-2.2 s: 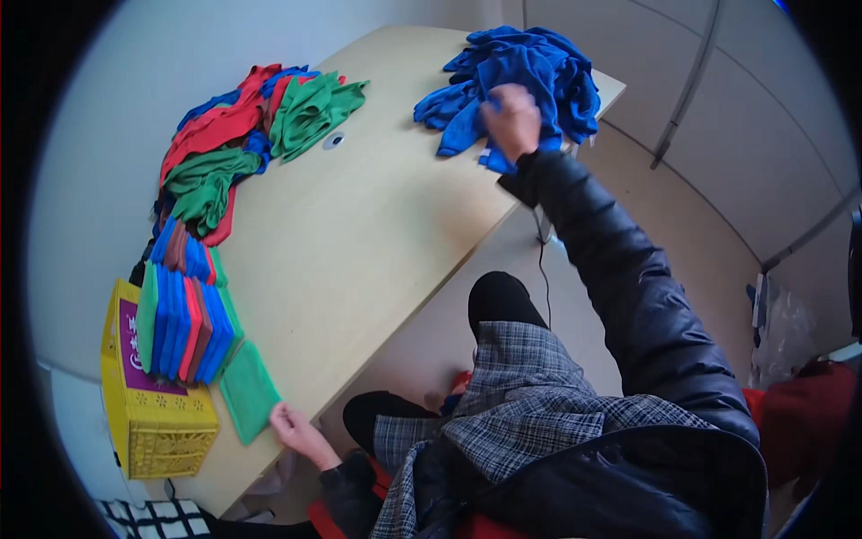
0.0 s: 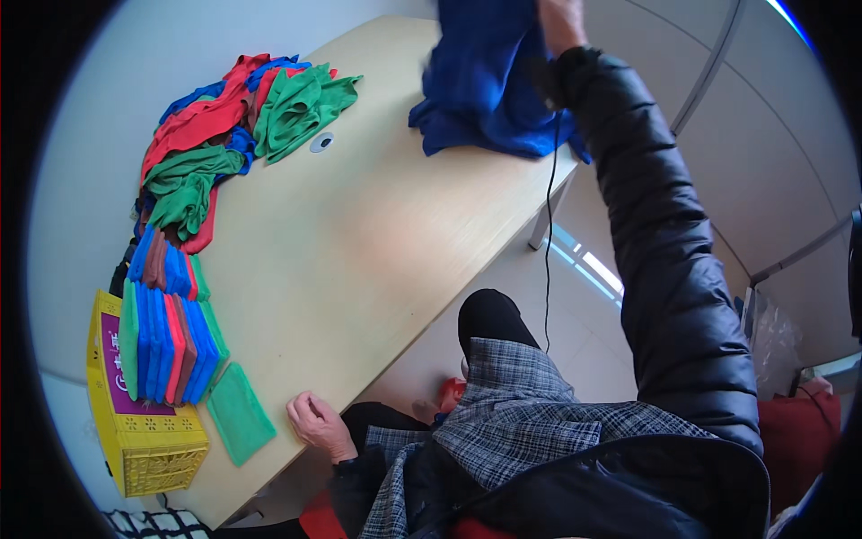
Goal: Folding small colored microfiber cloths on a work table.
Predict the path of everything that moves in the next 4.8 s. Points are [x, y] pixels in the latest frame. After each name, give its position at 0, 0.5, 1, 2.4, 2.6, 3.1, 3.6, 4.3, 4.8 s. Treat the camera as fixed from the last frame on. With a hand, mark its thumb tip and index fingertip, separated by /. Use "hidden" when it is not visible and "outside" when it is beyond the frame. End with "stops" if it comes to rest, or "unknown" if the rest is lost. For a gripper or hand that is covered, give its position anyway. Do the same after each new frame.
pile of blue cloths: [488, 81] [529, 81] [529, 88] [511, 95] stops
bunch of green cloths: [300, 108] [300, 108] [300, 108] [306, 101] [312, 101] [342, 112] [363, 144] stops
red microfiber cloth: [267, 88] [267, 88] [267, 88] [267, 88] [267, 88] [267, 88] [267, 88] [314, 108] [295, 86]
left hand: [315, 394]/[313, 393] [312, 396]/[309, 393] [317, 396]/[309, 394] [289, 150]/[260, 135] [297, 137]/[268, 128] [344, 144]/[341, 140] [219, 206]/[198, 198] [290, 143]/[282, 139] [267, 49]/[274, 47]
right hand: outside [462, 88]/[467, 92] [422, 82]/[419, 79] [478, 218]/[476, 183] [484, 219]/[481, 184] [483, 214]/[479, 180] [486, 215]/[479, 181] [488, 216]/[483, 182] [481, 213]/[480, 181]

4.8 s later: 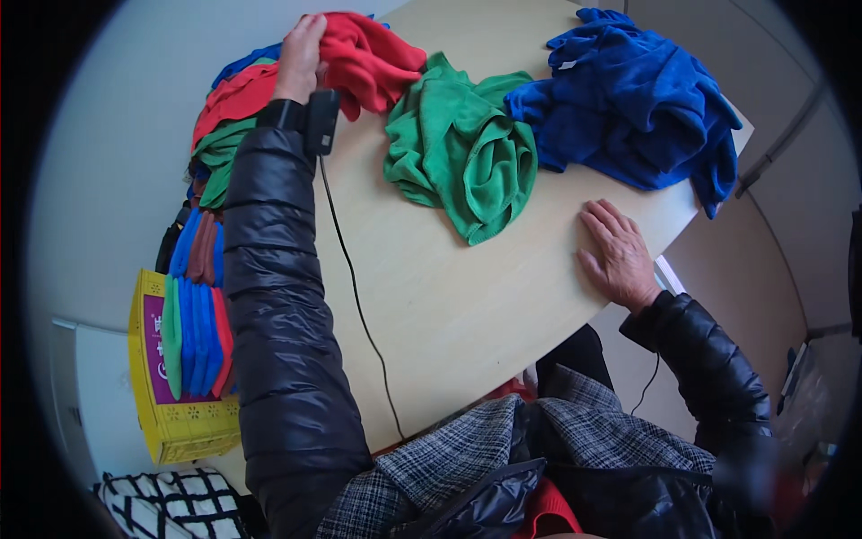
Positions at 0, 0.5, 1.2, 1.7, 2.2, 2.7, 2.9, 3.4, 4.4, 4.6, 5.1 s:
red microfiber cloth: [366, 61] [350, 170] [414, 395] [432, 370] [456, 306] [407, 289] [416, 281] [384, 332] [379, 356] [405, 344] [418, 349]
left hand: [327, 18]/[336, 16] [159, 57]/[188, 37] [338, 403]/[340, 393] [348, 411]/[332, 413] [347, 420]/[337, 419] [272, 412]/[258, 407] [256, 411]/[252, 404] [207, 444]/[207, 428] [185, 448]/[192, 427] [198, 396]/[202, 377] [254, 368]/[262, 357]
right hand: [589, 255]/[593, 215] [581, 244]/[582, 209] [477, 171]/[471, 150] [387, 370]/[376, 375] [482, 249]/[475, 250] [545, 158]/[523, 128] [630, 111]/[596, 87] [637, 174]/[635, 157] [646, 95]/[630, 101] [520, 120]/[521, 129] [410, 278]/[407, 273]

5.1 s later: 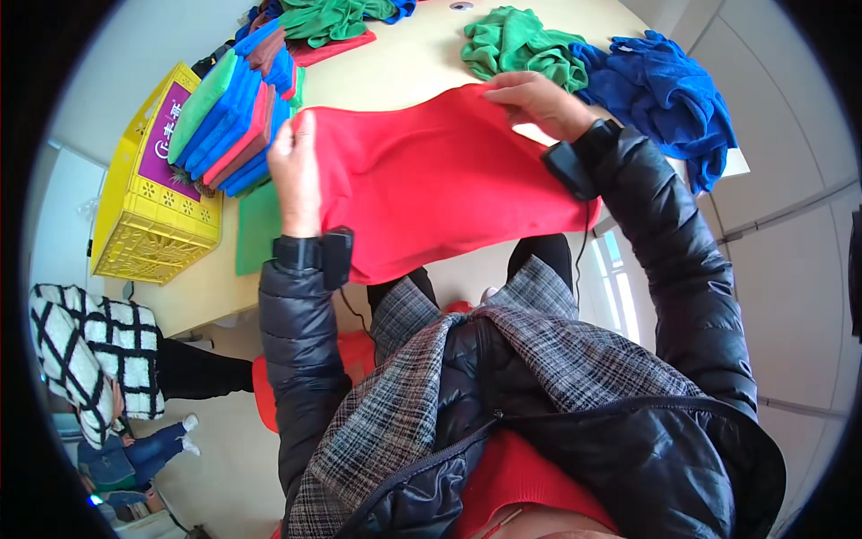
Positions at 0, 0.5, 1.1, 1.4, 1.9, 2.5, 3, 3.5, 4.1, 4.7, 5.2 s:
red microfiber cloth: [438, 182] [430, 211] [438, 198] [429, 184] [439, 189] [428, 185] [475, 62] [451, 115] [378, 70] [421, 170] [417, 181]
left hand: [308, 112]/[312, 115] [423, 178]/[414, 173] [429, 195]/[426, 190] [445, 205]/[440, 196] [392, 102]/[386, 101] [377, 77]/[371, 86] outside [196, 37]/[201, 34] [240, 93]/[244, 94] [420, 252]/[419, 242] [403, 278]/[405, 269]
right hand: [488, 91]/[482, 93] [431, 164]/[433, 172] [444, 183]/[436, 186] [443, 181]/[441, 188] [455, 218]/[452, 215] [510, 209]/[505, 199] [680, 38]/[670, 27] outside [526, 84]/[523, 68] [441, 239]/[441, 228] [513, 147]/[523, 141]

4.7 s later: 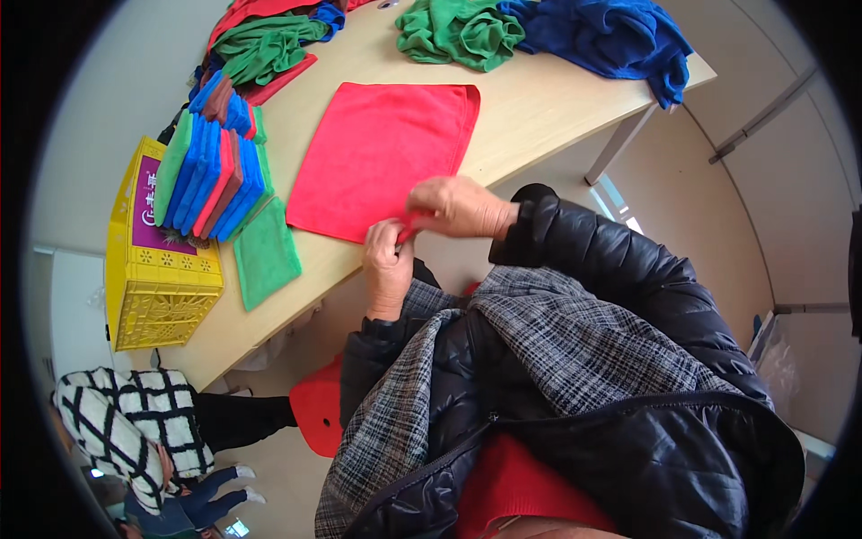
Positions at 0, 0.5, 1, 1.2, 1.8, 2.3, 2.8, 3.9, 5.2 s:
left hand: [406, 237]/[402, 227] [397, 266]/[395, 257] [399, 264]/[400, 255] [399, 264]/[400, 256] [402, 262]/[401, 254] [401, 264]/[398, 257] [381, 254]/[372, 254] [344, 235]/[339, 234] [340, 237]/[334, 236]
right hand: [420, 218]/[418, 208] [471, 115]/[481, 107] [470, 106]/[472, 101] [465, 108]/[466, 98] [476, 96]/[474, 94] [498, 116]/[501, 117] [508, 123]/[513, 126] [511, 148]/[497, 137] [500, 140]/[498, 139]

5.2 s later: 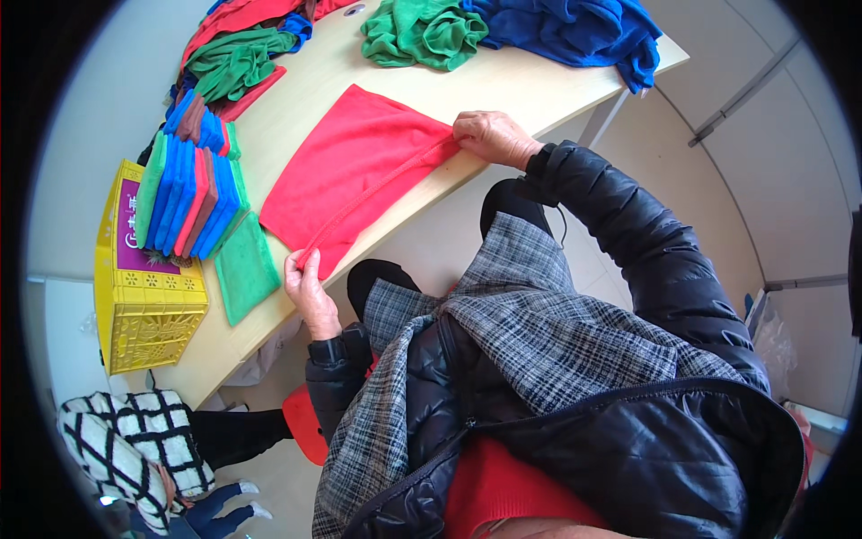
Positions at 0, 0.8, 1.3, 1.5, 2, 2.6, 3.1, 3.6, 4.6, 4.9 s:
red microfiber cloth: [353, 175] [331, 151] [285, 92] [334, 160] [348, 187] [362, 192] [371, 189] [364, 183] stops
left hand: [312, 249]/[306, 249] [164, 178]/[167, 171] [202, 195]/[197, 192] [291, 267]/[289, 260] [303, 271]/[295, 275] [301, 267]/[292, 273] [282, 188]/[273, 174] [261, 182]/[258, 182] [228, 194]/[232, 187] [257, 169]/[259, 169]
right hand: [462, 139]/[460, 138] outside outside [428, 132]/[422, 133] [455, 181]/[452, 179] [458, 173]/[451, 170] [392, 95]/[392, 83] [392, 71]/[389, 70] [423, 37]/[421, 38] [390, 51]/[389, 51]

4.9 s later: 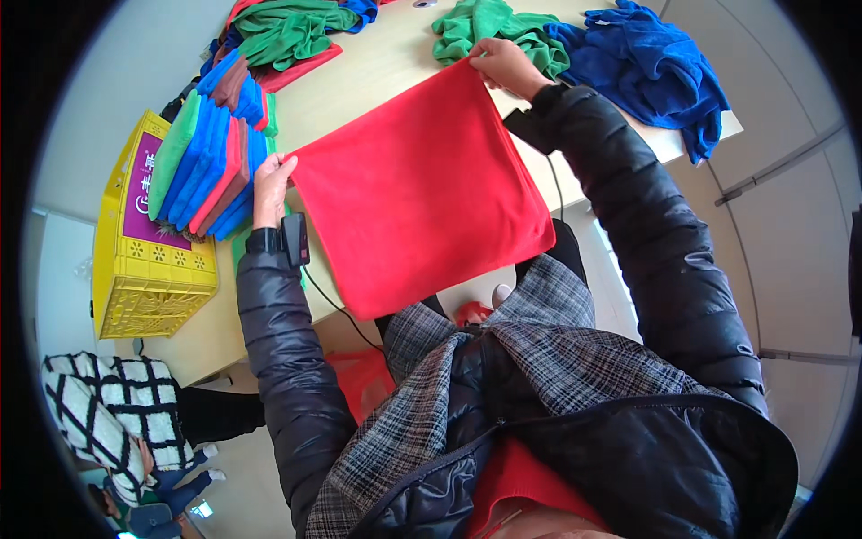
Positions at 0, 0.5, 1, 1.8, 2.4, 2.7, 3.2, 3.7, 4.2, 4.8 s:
left hand: [296, 156]/[298, 156] [291, 156]/[286, 154] [379, 241]/[357, 214] [396, 244]/[376, 214] [399, 230]/[381, 199] [465, 143]/[455, 113] [469, 104]/[450, 78] unknown
right hand: [472, 62]/[470, 62] [433, 92]/[437, 84] [445, 204]/[450, 161] [457, 214]/[457, 175] [467, 189]/[466, 146] [467, 205]/[471, 165] unknown

